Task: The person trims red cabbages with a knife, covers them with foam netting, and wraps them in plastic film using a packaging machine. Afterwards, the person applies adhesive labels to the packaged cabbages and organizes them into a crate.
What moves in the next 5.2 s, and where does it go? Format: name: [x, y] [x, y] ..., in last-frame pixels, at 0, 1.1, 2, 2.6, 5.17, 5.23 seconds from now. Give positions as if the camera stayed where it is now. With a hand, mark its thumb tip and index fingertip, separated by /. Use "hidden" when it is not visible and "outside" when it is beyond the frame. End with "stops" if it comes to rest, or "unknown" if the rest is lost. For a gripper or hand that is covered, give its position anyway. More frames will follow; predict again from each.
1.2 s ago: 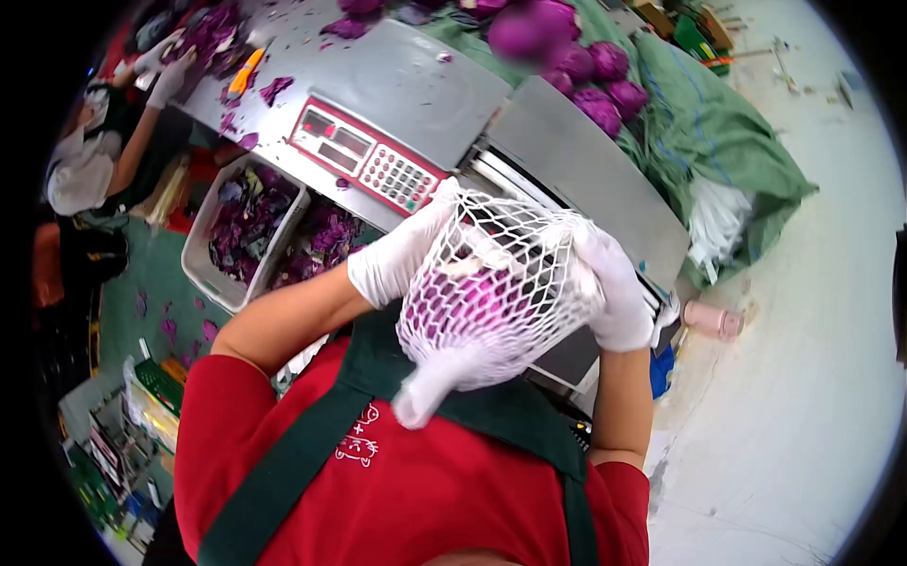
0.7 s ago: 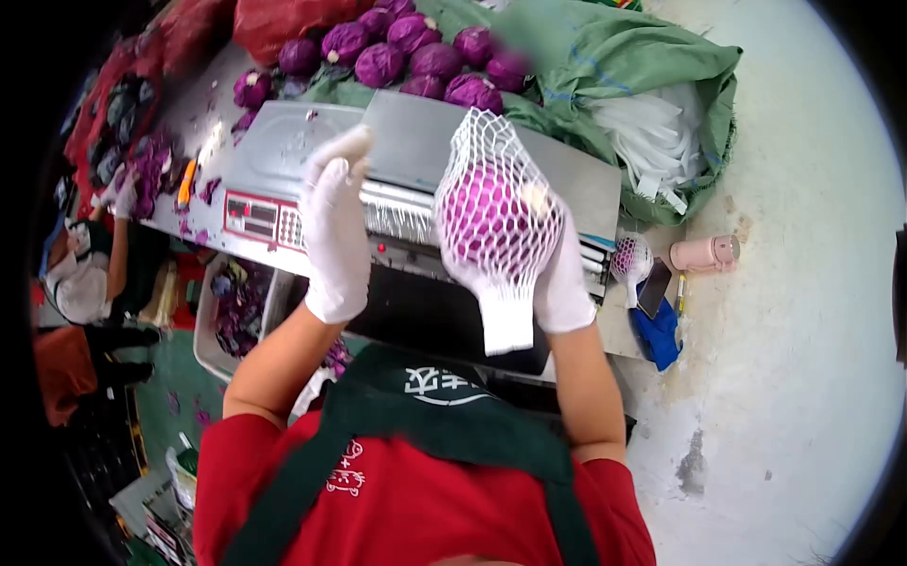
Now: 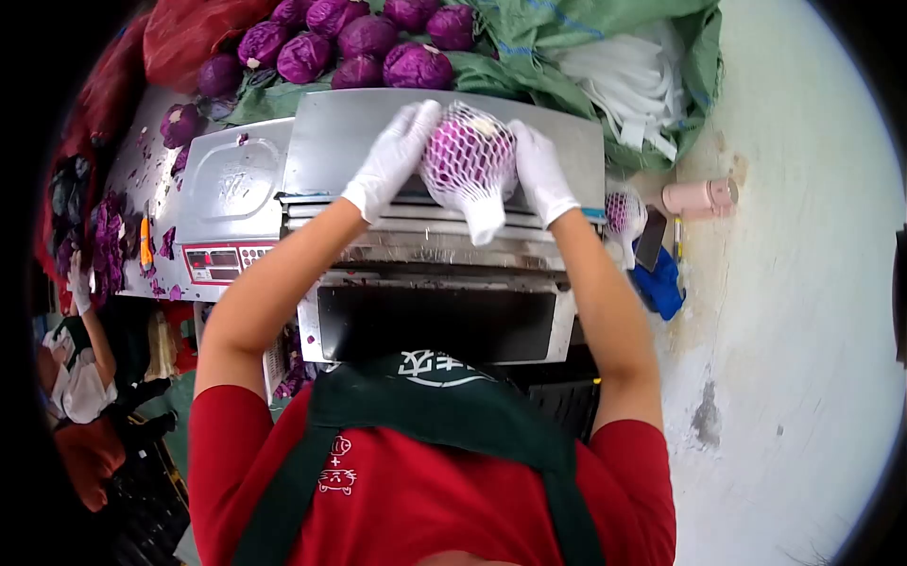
red cabbage: [466, 153] [461, 147] [464, 344] [471, 373] hidden hidden
white foam net sleeve: [471, 164] [465, 147] [467, 343] [471, 374] hidden hidden
clear plastic film: hidden [523, 154] [443, 321] [454, 377] hidden hidden
left hand: [438, 110]/[436, 110] [420, 168]/[429, 58] [428, 373]/[423, 343] [373, 371]/[381, 382] [155, 149]/[127, 145] [171, 133]/[139, 126]
right hand: [519, 123]/[504, 134] [571, 136]/[545, 101] [509, 366]/[477, 341] [539, 362]/[530, 373] [555, 283]/[552, 273] [579, 309]/[573, 299]

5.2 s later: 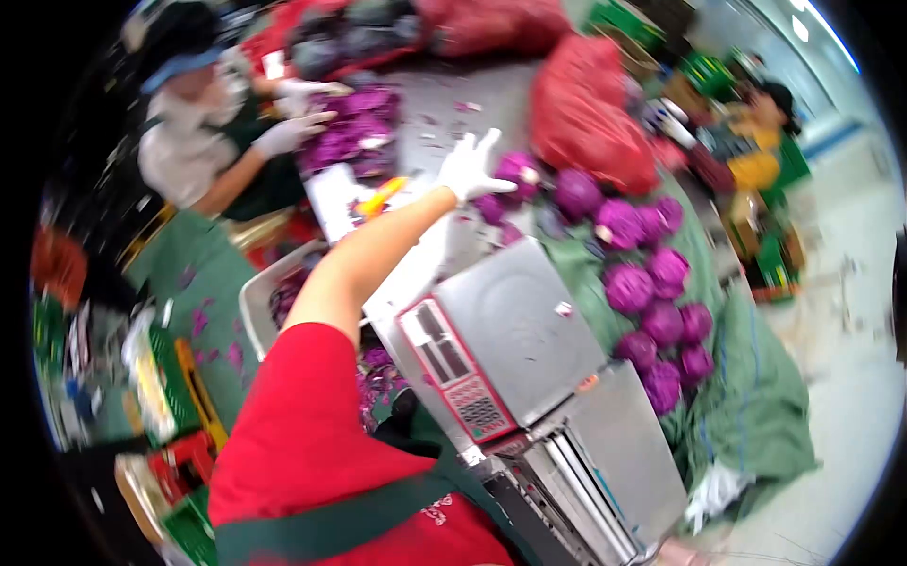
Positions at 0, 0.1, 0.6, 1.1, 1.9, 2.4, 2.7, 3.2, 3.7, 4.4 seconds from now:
red cabbage: [516, 174] [516, 174] [506, 165] [565, 351] [547, 337] stops
white foam net sleeve: hidden hidden hidden hidden hidden hidden outside outside outside [546, 557]
left hand: [512, 190]/[496, 134] [529, 199]/[517, 140] [523, 160]/[504, 142] [553, 379]/[596, 338] [534, 435]/[548, 397] unknown
right hand: [591, 557]/[589, 547] outside/[581, 565] outside outside [742, 453]/[740, 455] unknown

